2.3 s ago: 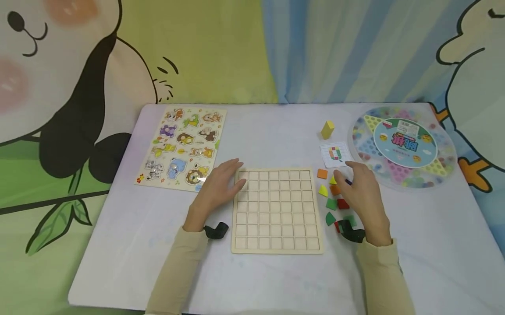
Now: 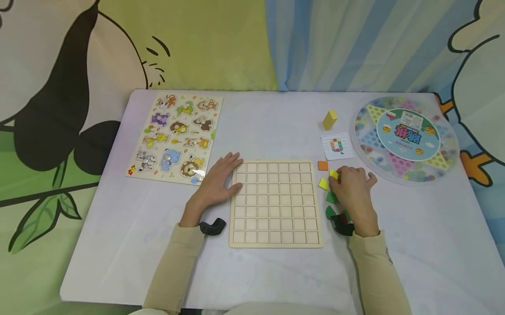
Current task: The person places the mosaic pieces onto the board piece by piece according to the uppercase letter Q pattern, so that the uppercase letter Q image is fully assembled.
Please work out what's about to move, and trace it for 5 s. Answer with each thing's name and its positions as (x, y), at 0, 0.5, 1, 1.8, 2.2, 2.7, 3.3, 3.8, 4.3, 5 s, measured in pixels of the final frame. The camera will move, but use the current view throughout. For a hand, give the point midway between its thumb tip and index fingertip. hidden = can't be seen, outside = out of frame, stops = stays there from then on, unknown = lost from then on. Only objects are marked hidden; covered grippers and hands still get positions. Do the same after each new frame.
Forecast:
yellow quarter-circle tile: (334, 174) (336, 175) (336, 174) (310, 173) (280, 176) (265, 178) stops
right hand: (334, 178) (335, 179) (337, 181) (310, 179) (279, 180) (264, 184) (264, 181) stops

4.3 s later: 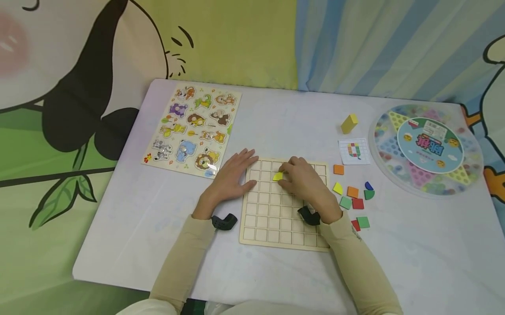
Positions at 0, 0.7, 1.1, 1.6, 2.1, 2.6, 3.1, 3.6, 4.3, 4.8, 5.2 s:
orange square tile: (339, 170) (339, 170) (339, 170) (339, 170) (339, 170) (339, 170) (339, 169) (335, 167) (313, 172) (292, 180) (280, 187)
right hand: (277, 178) (276, 178) (277, 178) (301, 172) (339, 168) (340, 172) (338, 171) (335, 170) (311, 174) (291, 183) (278, 189)

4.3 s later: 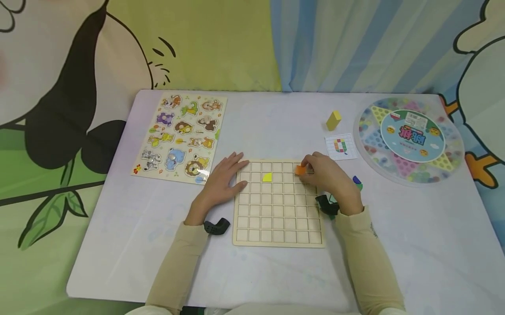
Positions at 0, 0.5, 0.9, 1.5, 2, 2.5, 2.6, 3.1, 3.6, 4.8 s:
orange square tile: (301, 171) (281, 180) (270, 188) stops
right hand: (299, 173) (280, 182) (268, 190) (266, 189) (265, 189) (265, 189) (266, 189) (266, 187) (266, 189) (325, 187)

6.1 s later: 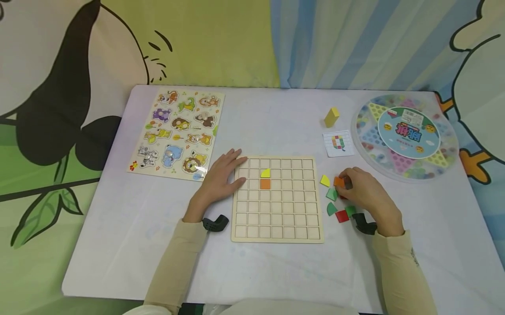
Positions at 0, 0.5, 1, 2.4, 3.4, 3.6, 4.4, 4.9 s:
orange square tile: (339, 182) (336, 182) (329, 182) (268, 194) stops
right hand: (338, 185) (335, 185) (327, 185) (267, 197) stops

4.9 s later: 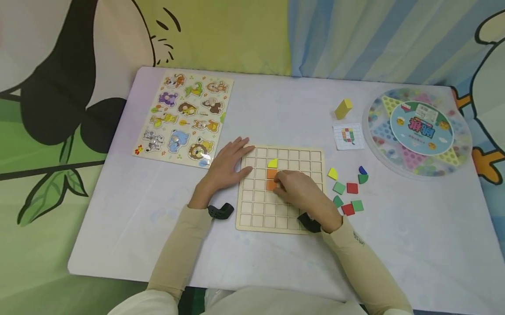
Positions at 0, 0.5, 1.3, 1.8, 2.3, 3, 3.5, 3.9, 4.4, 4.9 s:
green quarter-circle tile: (338, 202) (338, 202) (338, 202) (338, 201) (336, 202) (335, 201) (335, 199) (329, 194) (296, 196) (273, 197)
right hand: (273, 187) (280, 189) (321, 197) (339, 207) (336, 206) (335, 204) (336, 204) (329, 200) (296, 201) (273, 201)

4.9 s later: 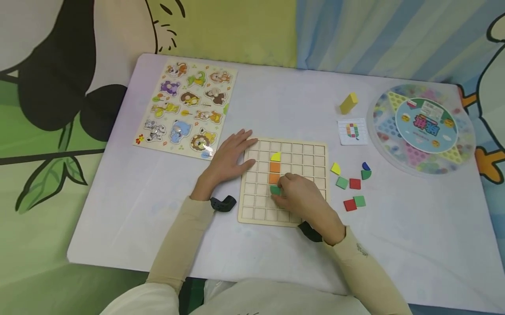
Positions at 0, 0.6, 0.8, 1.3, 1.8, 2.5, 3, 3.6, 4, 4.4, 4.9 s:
right hand: (276, 194) (273, 195) (273, 195) (274, 197) (275, 196) (284, 191) (308, 188) (341, 185) (354, 187) stops

